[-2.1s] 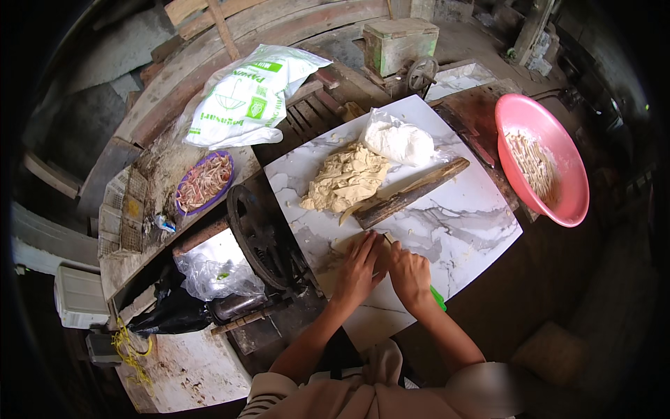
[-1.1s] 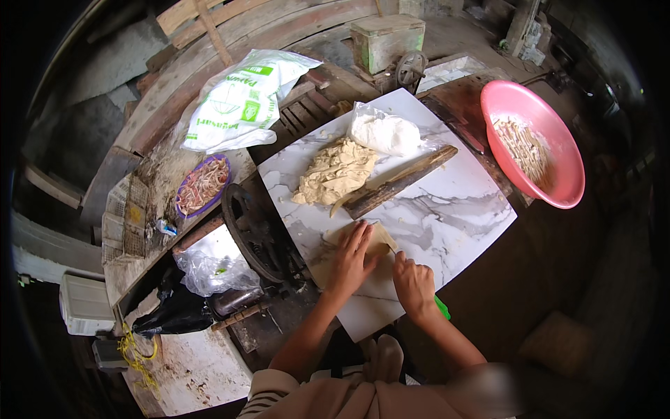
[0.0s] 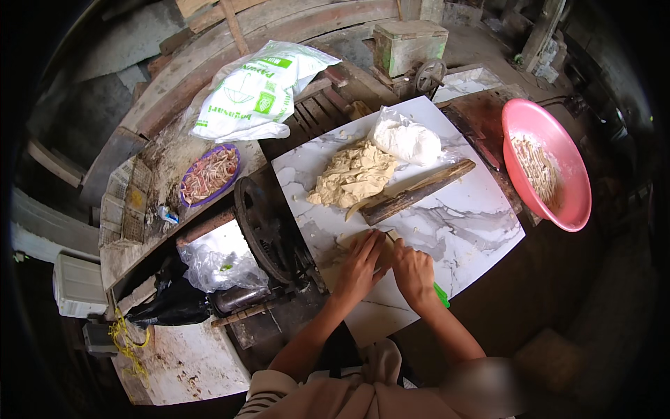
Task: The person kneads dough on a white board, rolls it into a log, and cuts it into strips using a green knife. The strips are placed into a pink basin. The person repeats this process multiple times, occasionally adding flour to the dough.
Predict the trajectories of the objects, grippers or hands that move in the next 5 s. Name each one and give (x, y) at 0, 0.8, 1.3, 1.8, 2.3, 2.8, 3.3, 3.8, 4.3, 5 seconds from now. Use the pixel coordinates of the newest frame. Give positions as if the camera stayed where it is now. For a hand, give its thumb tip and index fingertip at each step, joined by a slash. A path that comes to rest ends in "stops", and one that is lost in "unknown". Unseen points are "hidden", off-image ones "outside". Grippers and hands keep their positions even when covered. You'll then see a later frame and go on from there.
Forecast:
green-handled knife: (419, 270) (423, 284) (432, 302) (418, 270) (416, 273) (420, 285) (430, 302) (417, 273) (413, 273) (420, 291)
right hand: (399, 260)/(402, 245) (406, 273)/(408, 261) (417, 292)/(419, 279) (397, 259)/(400, 245) (394, 262)/(398, 251) (400, 271)/(404, 265) (414, 290)/(415, 282) (393, 262)/(400, 246) (389, 265)/(395, 251) (404, 278)/(405, 269)

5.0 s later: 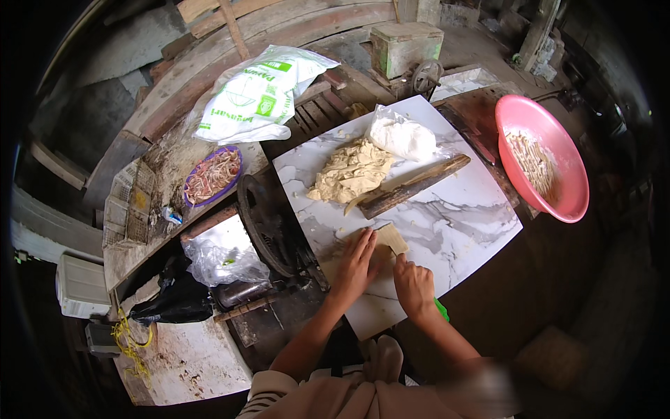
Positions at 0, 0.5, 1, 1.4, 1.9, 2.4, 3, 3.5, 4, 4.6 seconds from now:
green-handled knife: (419, 284) (431, 294) (409, 265) (409, 269) (415, 285) (429, 297) (406, 266) (410, 279) (418, 294) (407, 265)
right hand: (402, 272)/(404, 263) (415, 281)/(417, 274) (389, 255)/(392, 244) (389, 260)/(393, 250) (396, 269)/(399, 265) (411, 284)/(413, 276) (389, 254)/(390, 245) (391, 266)/(394, 260) (400, 280)/(402, 274) (389, 255)/(391, 246)

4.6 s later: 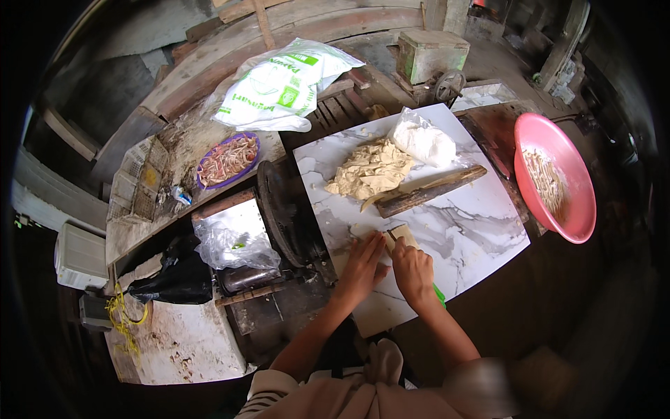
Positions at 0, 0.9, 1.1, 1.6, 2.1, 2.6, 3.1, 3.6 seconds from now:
green-handled knife: (417, 267) (414, 277) (417, 286) (425, 307) (458, 240) (464, 237) stops
left hand: (387, 268)/(383, 239) (383, 270)/(384, 239) (384, 271)/(382, 238) (387, 266)/(383, 237) (392, 249)/(385, 226) (396, 235)/(392, 223) (390, 228)/(386, 220) (391, 229)/(389, 226)
right hand: (399, 256)/(403, 247) (395, 264)/(401, 256) (397, 270)/(403, 265) (409, 295)/(412, 290) (442, 230)/(450, 218) (409, 235)/(404, 219) (400, 227)/(395, 217) (400, 227)/(399, 221)

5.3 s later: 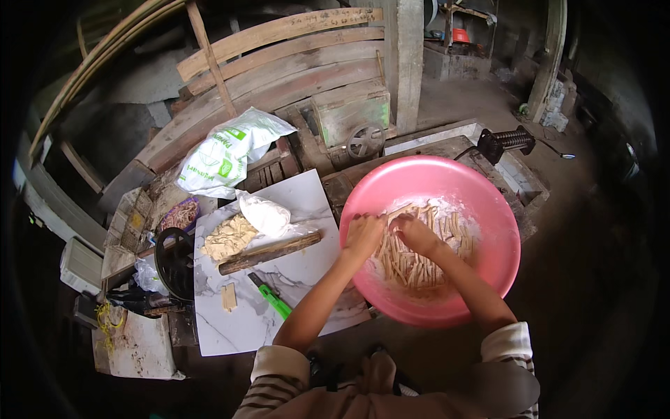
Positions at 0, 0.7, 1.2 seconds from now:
small flat dough piece: (229, 297) (229, 297) (249, 297)
left hand: (380, 231)/(378, 227) (267, 298)/(261, 300) (239, 291)/(235, 282)
right hand: (396, 236)/(393, 233) (283, 298)/(281, 295) (253, 293)/(248, 281)

